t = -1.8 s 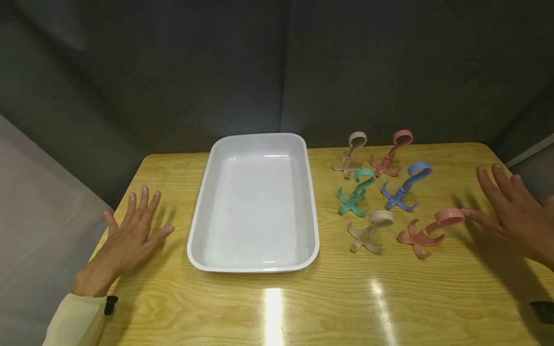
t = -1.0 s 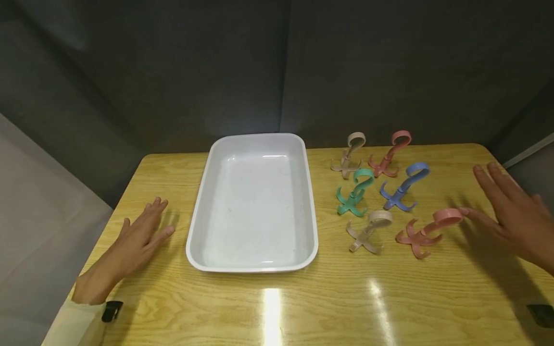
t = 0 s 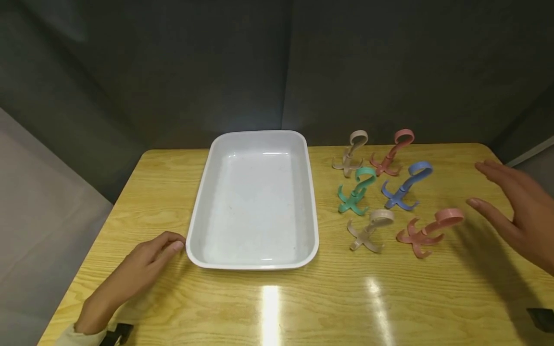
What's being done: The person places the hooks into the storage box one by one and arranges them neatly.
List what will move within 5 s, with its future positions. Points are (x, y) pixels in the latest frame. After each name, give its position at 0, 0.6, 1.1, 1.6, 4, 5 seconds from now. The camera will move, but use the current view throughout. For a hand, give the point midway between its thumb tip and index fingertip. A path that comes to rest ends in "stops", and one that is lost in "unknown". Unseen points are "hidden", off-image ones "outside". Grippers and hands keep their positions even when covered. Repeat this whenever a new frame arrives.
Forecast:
pink plastic four-prong hook: (428, 231) (428, 231) (428, 231) (427, 230) (446, 192) (407, 151)
left hand: (196, 241) (202, 251) stops
right hand: (476, 177) (458, 196) (453, 203) (452, 212) (476, 153) (436, 112)

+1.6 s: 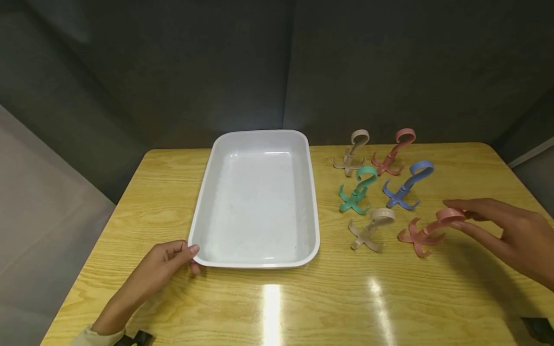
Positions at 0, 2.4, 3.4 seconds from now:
pink plastic four-prong hook: (428, 230) (448, 191) (408, 150)
right hand: (453, 212) (478, 153) (437, 111)

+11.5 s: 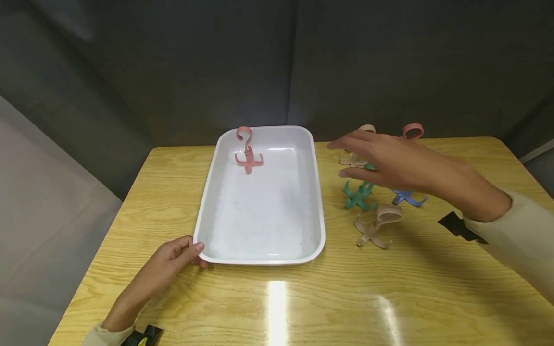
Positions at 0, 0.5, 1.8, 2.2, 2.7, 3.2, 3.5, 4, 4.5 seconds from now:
beige plastic four-prong hook: (376, 227) (376, 227) (376, 227) (376, 227) (377, 226) (375, 225) (374, 222) (370, 214) (362, 200)
right hand: (342, 163) (366, 177) (396, 211) (395, 212) (396, 212) (395, 208) (394, 203) (390, 193) (385, 176)

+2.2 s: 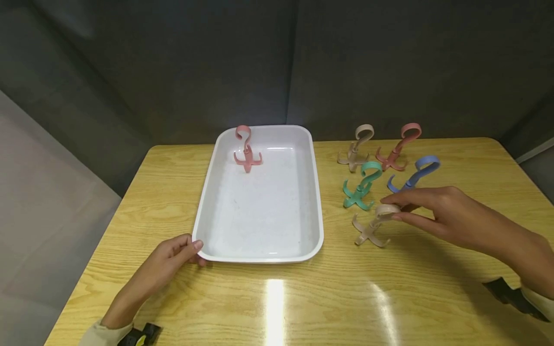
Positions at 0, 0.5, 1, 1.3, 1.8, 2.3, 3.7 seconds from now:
beige plastic four-prong hook: (374, 226) (374, 225) (373, 224) (372, 221) (368, 214) (360, 199) (323, 154)
right hand: (393, 212) (393, 211) (393, 207) (391, 202) (388, 193) (383, 176) (340, 126)

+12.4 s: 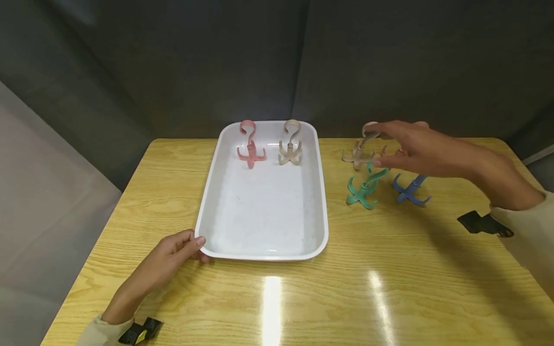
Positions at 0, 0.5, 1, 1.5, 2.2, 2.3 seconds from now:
right hand: (375, 147) (380, 157) (383, 166) stops

